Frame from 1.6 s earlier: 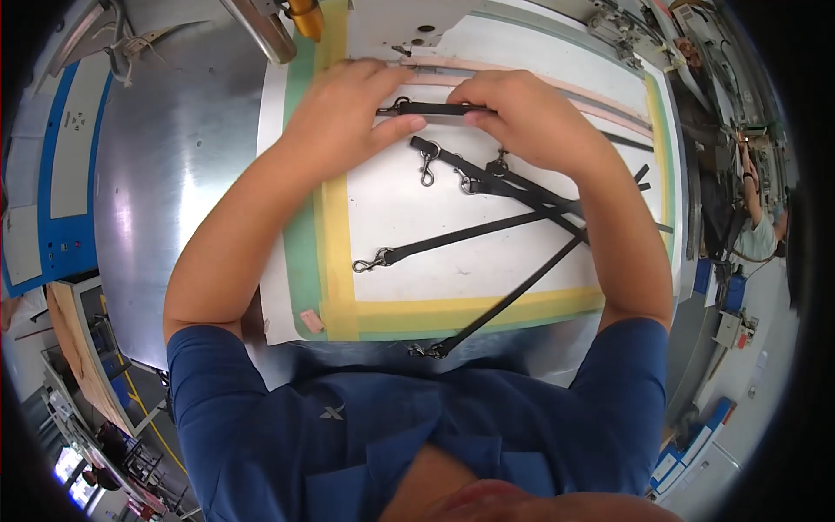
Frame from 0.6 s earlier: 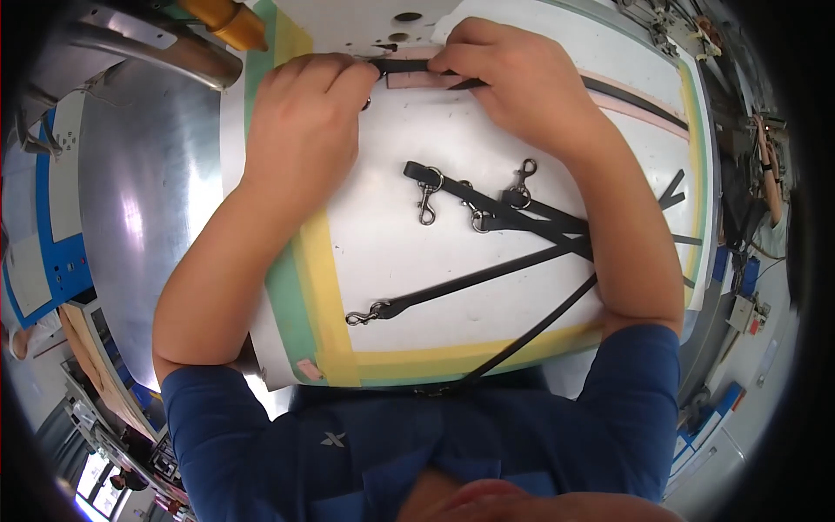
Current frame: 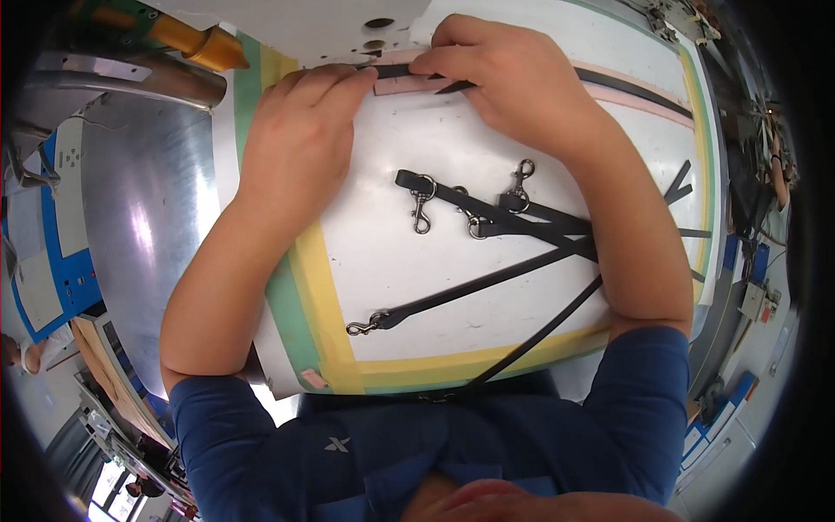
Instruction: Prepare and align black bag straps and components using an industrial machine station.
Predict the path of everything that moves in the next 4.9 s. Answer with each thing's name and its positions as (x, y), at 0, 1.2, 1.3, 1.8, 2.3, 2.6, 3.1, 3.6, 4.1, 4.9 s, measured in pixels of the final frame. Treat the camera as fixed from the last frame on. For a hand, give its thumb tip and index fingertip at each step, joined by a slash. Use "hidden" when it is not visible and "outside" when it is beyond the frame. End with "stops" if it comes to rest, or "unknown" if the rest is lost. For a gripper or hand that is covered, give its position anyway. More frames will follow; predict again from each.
black strap with metal snap hook: (528, 70) (553, 71) (559, 70) (550, 62) (544, 67) (556, 66) (528, 57) (543, 56) (550, 63) (558, 69)
small black thread snips: (459, 86) (458, 85) (456, 62) hidden hidden hidden hidden hidden hidden hidden
left hand: (346, 104)/(369, 75) (338, 108)/(383, 66) (339, 110)/(383, 67) (359, 107)/(388, 69) (360, 108)/(376, 66) (355, 108)/(371, 64) (369, 209)/(400, 138) (285, 315)/(430, 198) (331, 88)/(314, 100) (391, 115)/(376, 63)
right hand: (466, 70)/(427, 70) (462, 72)/(433, 69) (448, 62)/(440, 52) (456, 50)/(469, 29) (610, 82)/(640, 76) (663, 101)/(687, 99) (684, 110)/(694, 124) (686, 105)/(699, 124) (684, 104)/(699, 124) (534, 62)/(532, 42)

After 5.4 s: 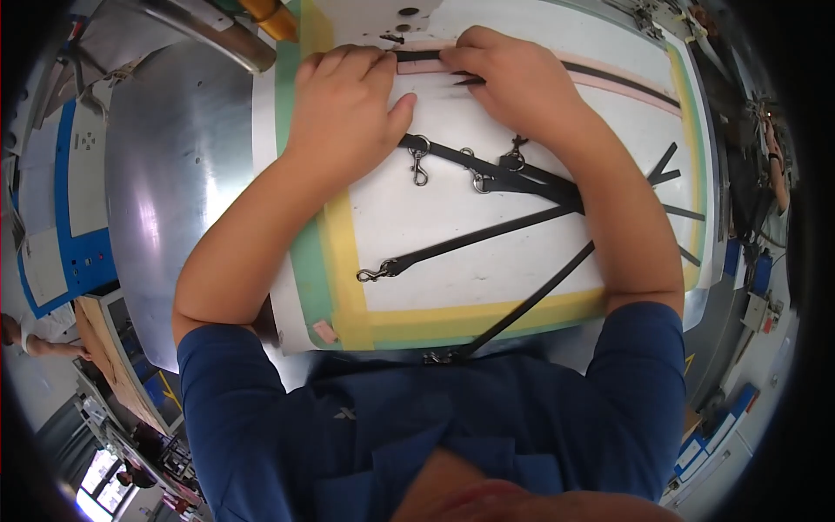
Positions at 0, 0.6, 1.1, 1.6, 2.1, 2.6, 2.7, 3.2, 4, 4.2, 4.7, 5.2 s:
black strap with metal snap hook: (541, 63) (551, 64) (548, 62) (549, 61) (545, 59) (552, 63) (553, 63) (553, 63) (567, 63) (565, 62) (544, 55) (529, 52)
small black thread snips: (472, 82) (463, 81) (449, 82) (449, 76) (447, 78) (452, 77) (453, 77) (452, 78) (475, 72) (469, 73) (554, 78) (539, 78)
left hand: (403, 97)/(391, 57) (400, 98)/(392, 52) (391, 90)/(392, 54) (387, 89)/(392, 53) (386, 88)/(392, 51) (392, 90)/(395, 52) (391, 91)/(395, 53) (398, 89)/(397, 55) (401, 85)/(405, 54) (409, 82)/(407, 55) (421, 87)/(409, 52) (481, 92)/(459, 53)
right hand: (475, 79)/(451, 61) (468, 80)/(455, 68) (464, 73)/(430, 61) (466, 69)/(433, 56) (464, 69)/(434, 57) (468, 70)/(437, 55) (468, 70)/(436, 56) (465, 70)/(437, 54) (493, 70)/(465, 55) (490, 70)/(461, 56) (569, 80)/(540, 60) (561, 79)/(535, 59)

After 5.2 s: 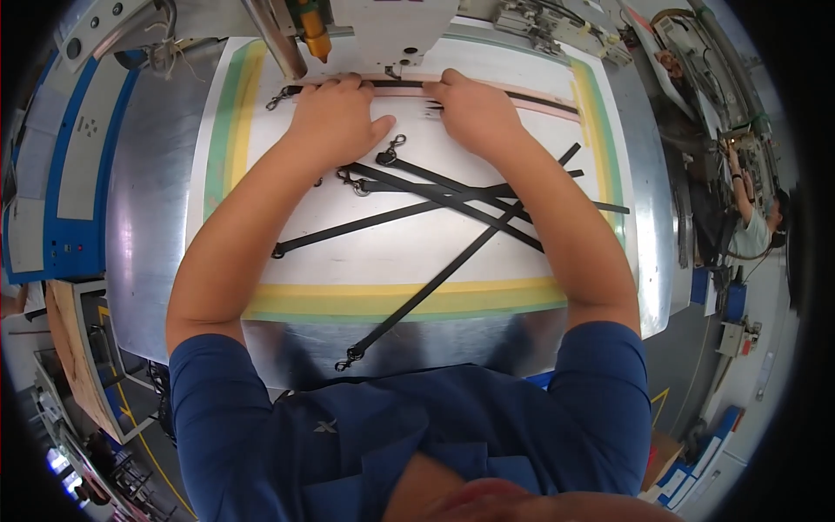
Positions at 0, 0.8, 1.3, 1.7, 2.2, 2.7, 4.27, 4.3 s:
bunch of black straps with snap hooks: (437, 196) (437, 196) (437, 196) (437, 196) (437, 196) (437, 196) (454, 204) (457, 203)
small black thread snips: (436, 106) (492, 108) (488, 108) (539, 115) (543, 116) (542, 115) (557, 120) (558, 119)
left hand: (381, 119)/(369, 91) (423, 122)/(407, 90) (461, 129)/(438, 92) (470, 128)/(444, 91) (496, 131)/(473, 91) (523, 132)/(505, 93) (448, 258)/(473, 204) (460, 262)/(480, 204)
right hand: (454, 103)/(434, 91) (510, 112)/(486, 95) (507, 111)/(483, 96) (553, 119)/(530, 104) (559, 122)/(538, 106) (556, 119)/(536, 103) (565, 126)/(550, 102) (566, 126)/(551, 102)

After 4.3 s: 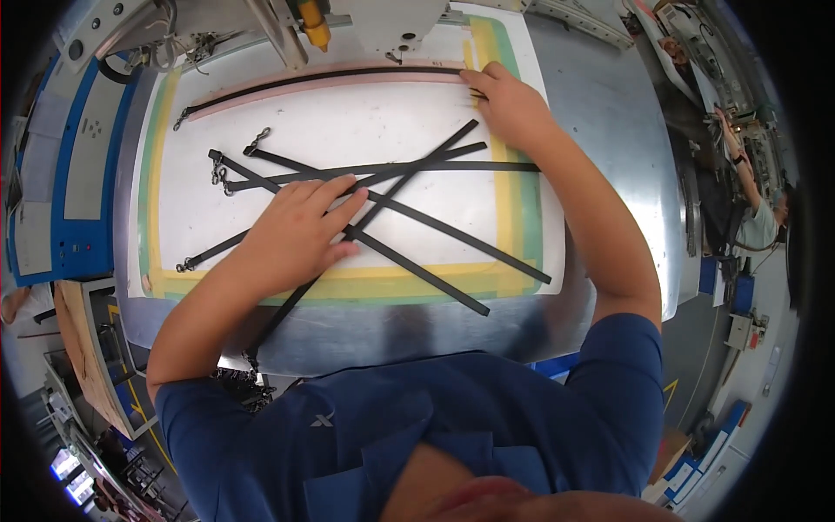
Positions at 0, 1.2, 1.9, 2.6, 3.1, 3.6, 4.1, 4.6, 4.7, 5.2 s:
black strap with metal snap hook: (326, 73) (316, 75) (319, 71) (352, 69) (423, 65) (439, 65) (439, 65) (436, 65) stops
bunch of black straps with snap hooks: (352, 196) (344, 194) (348, 192) (344, 201) (431, 203) stops
small black thread snips: (479, 94) (464, 64) (476, 78) (521, 78) (375, 75) (369, 75) (374, 77) (371, 83) stops
left hand: (344, 255)/(359, 198) (339, 216)/(340, 171) (347, 212)/(348, 171) (271, 232)/(270, 180) (296, 146)/(288, 98) (342, 122)/(325, 72) (301, 102)/(295, 74) (321, 117)/(316, 79) (321, 116)/(315, 78) (305, 105)/(304, 74)
right hand: (487, 100)/(470, 76) (463, 75)/(462, 55) (473, 83)/(475, 74) (510, 78)/(516, 81) (387, 74)/(376, 70) (371, 79)/(360, 67) (373, 82)/(369, 69) (371, 87)/(359, 73) stops

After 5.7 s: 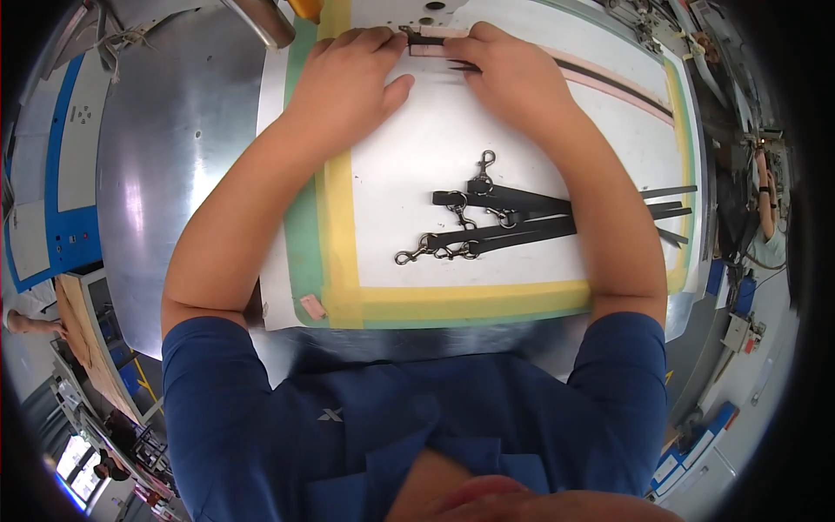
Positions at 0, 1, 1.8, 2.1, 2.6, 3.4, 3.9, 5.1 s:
black strap with metal snap hook: (553, 60) (552, 61) (556, 62) (559, 63) (563, 63) (539, 57) (529, 53) (531, 53)
small black thread snips: (467, 67) (470, 67) (465, 66) (461, 65) (498, 62) (520, 70) (585, 85) (618, 102)
left hand: (402, 77)/(398, 37) (405, 76)/(401, 41) (414, 78)/(401, 41) (414, 78)/(401, 40) (407, 76)/(402, 41) (464, 93)/(443, 41) (469, 93)/(446, 41) (562, 111)/(541, 59)
right hand: (473, 69)/(453, 50) (474, 69)/(455, 52) (473, 67)/(453, 52) (473, 66)/(450, 51) (514, 68)/(493, 55) (540, 80)/(516, 59) (596, 91)/(578, 74) (630, 106)/(613, 87)

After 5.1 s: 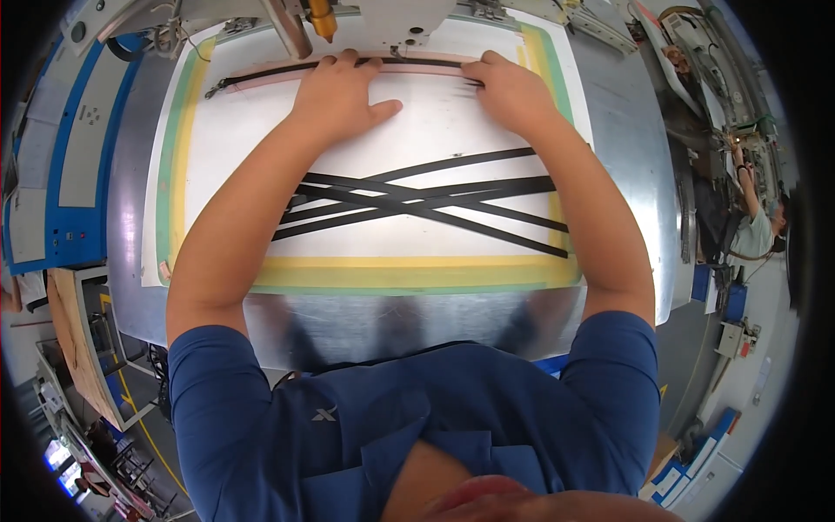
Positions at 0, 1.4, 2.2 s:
black strap with metal snap hook: (359, 61) (376, 61) (387, 60)
small black thread snips: (475, 84) (515, 92) (516, 99)
left hand: (392, 105)/(374, 64) (477, 113)/(458, 70) (471, 119)/(457, 75)
right hand: (487, 84)/(469, 71) (523, 96)/(504, 79) (525, 103)/(510, 87)

